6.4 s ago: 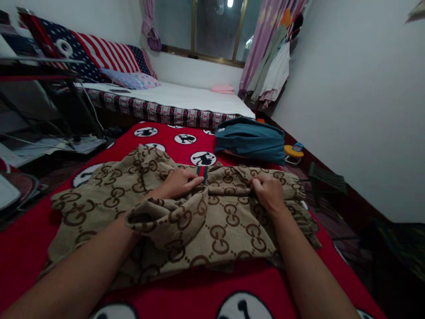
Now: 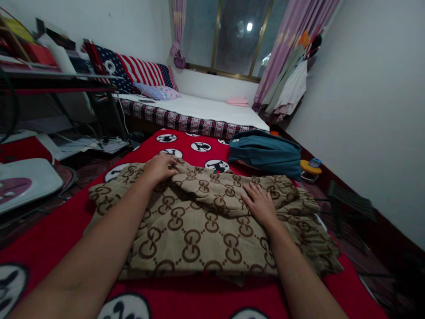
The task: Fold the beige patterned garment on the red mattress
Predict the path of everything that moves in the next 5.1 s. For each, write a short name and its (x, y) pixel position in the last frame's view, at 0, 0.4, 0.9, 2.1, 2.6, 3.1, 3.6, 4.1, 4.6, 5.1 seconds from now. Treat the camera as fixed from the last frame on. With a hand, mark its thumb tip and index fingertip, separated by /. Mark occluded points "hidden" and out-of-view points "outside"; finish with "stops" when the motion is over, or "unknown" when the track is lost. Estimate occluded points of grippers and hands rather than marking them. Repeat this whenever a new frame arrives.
beige patterned garment: (207, 222) (203, 220) (189, 218) (192, 219) (232, 223) (233, 217) (179, 219) (178, 225) (182, 222) (183, 223)
right hand: (244, 195)/(245, 186) (253, 194)/(261, 187) (279, 193)/(284, 187) (288, 204)/(310, 203) (328, 195)/(341, 177) (275, 144)/(283, 131) (149, 173)/(165, 156) (194, 262)/(196, 218) (210, 198)/(206, 184) (206, 192)/(212, 180)

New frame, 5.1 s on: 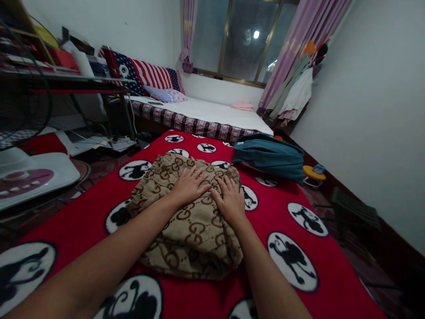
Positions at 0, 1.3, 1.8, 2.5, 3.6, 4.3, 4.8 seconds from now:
beige patterned garment: (189, 217) (188, 212) (186, 212) (193, 211) (192, 218) (202, 220) (199, 200)
left hand: (210, 186)/(209, 175) (205, 184)/(208, 176) (174, 171)/(163, 169) (197, 176)/(192, 166) (175, 180)/(169, 177) (215, 212)/(229, 188) unknown
right hand: (213, 189)/(218, 178) (180, 224)/(189, 203) (217, 195)/(223, 184) (209, 185)/(215, 171) (215, 186)/(220, 175) (222, 178)/(219, 176) (220, 152)/(217, 147)

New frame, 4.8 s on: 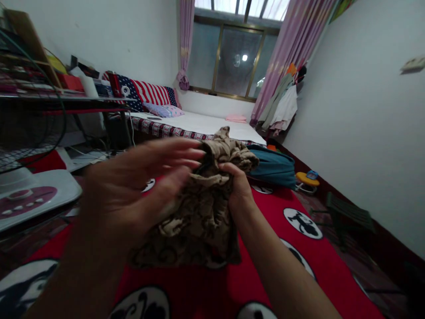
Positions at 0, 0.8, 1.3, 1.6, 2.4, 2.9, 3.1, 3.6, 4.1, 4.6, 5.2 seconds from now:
beige patterned garment: (203, 208) (243, 205) (247, 213) (238, 220) (235, 226) stops
right hand: (219, 165)/(216, 161) (278, 203)/(289, 195) (273, 208)/(281, 193) (284, 211)/(280, 198) (242, 195)/(244, 188) (242, 196)/(241, 191) (248, 194)/(247, 188) (252, 206)/(254, 211) (264, 189)/(259, 185) (279, 184)/(276, 181) (252, 191)/(248, 190)

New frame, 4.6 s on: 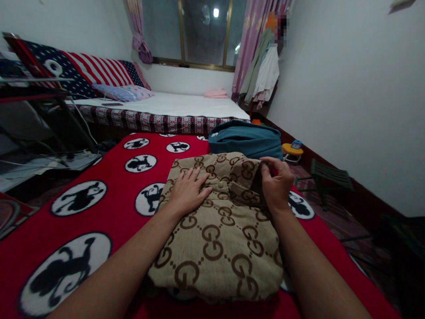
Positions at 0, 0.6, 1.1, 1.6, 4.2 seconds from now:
beige patterned garment: (215, 225) (215, 226) (215, 226) (215, 226) (240, 143)
left hand: (211, 188)/(208, 174) (211, 188)/(208, 175) (210, 188)/(208, 176) (210, 189)/(208, 176) (169, 178)/(172, 177)
right hand: (264, 166)/(260, 162) (231, 180)/(228, 179) (229, 185)/(226, 183) (228, 184)/(226, 183) (273, 134)/(265, 146)

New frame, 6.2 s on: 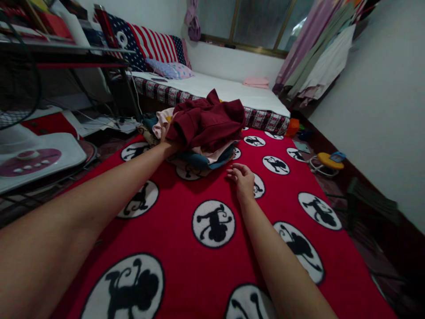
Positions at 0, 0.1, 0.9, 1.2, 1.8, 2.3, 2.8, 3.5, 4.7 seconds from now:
beige patterned garment: hidden hidden (155, 135) (181, 153) (183, 155) (155, 145) (169, 142) (153, 145) (153, 145)
stack of teal, pink and maroon clothes: hidden hidden (203, 123) (191, 121) (183, 121) (181, 121) (175, 115) (176, 119) (176, 119)
right hand: (233, 168)/(233, 166) (230, 167)/(231, 164) (227, 172)/(226, 172) (228, 172)/(226, 172) (228, 170)/(226, 171) (228, 172)/(225, 173) (228, 175)/(225, 175) (230, 173)/(229, 171) (286, 176)/(285, 170)

